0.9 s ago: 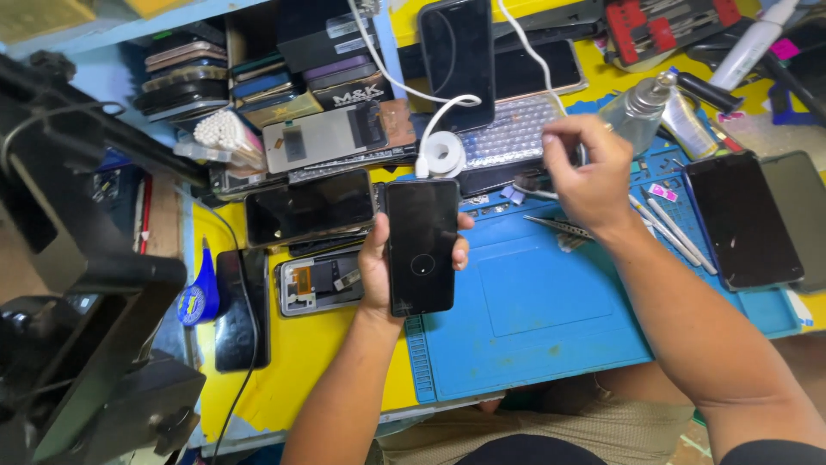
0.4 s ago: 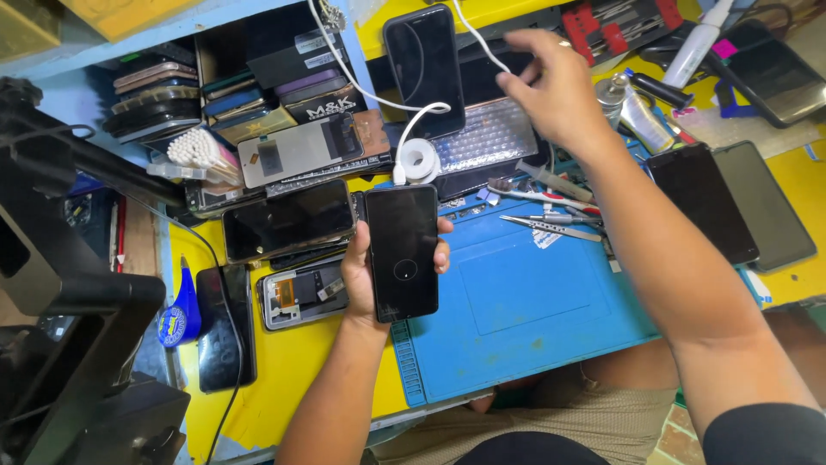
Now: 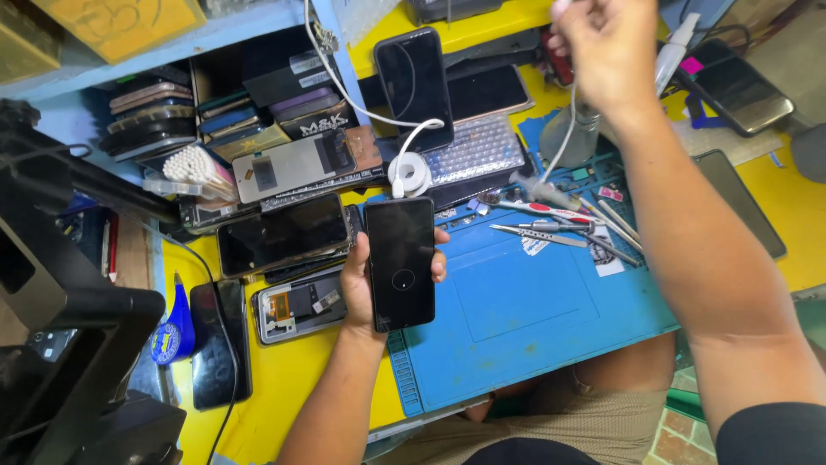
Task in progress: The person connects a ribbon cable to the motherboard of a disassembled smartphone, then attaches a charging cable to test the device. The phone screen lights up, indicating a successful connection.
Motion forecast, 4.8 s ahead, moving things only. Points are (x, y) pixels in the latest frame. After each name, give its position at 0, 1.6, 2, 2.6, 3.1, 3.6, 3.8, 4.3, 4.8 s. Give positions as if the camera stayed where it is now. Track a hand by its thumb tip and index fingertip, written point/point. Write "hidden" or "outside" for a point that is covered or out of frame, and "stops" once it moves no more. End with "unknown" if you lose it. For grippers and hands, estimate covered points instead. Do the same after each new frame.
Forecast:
black smartphone with charging circle on screen: (400, 264) (400, 257) (403, 259) (406, 264) (402, 260) (420, 259) (422, 273) (448, 316) (445, 329)
white charging cable: (394, 123) (394, 123) (394, 123) (394, 123) (394, 123) (441, 140) (461, 150) (482, 187) (450, 186)
left hand: (363, 235)/(425, 213) (361, 230)/(419, 204) (366, 233)/(425, 211) (373, 239)/(434, 220) (370, 226)/(427, 216) (399, 230)/(453, 233) (410, 237)/(462, 247) (471, 304)/(491, 298) (464, 299)/(473, 294)

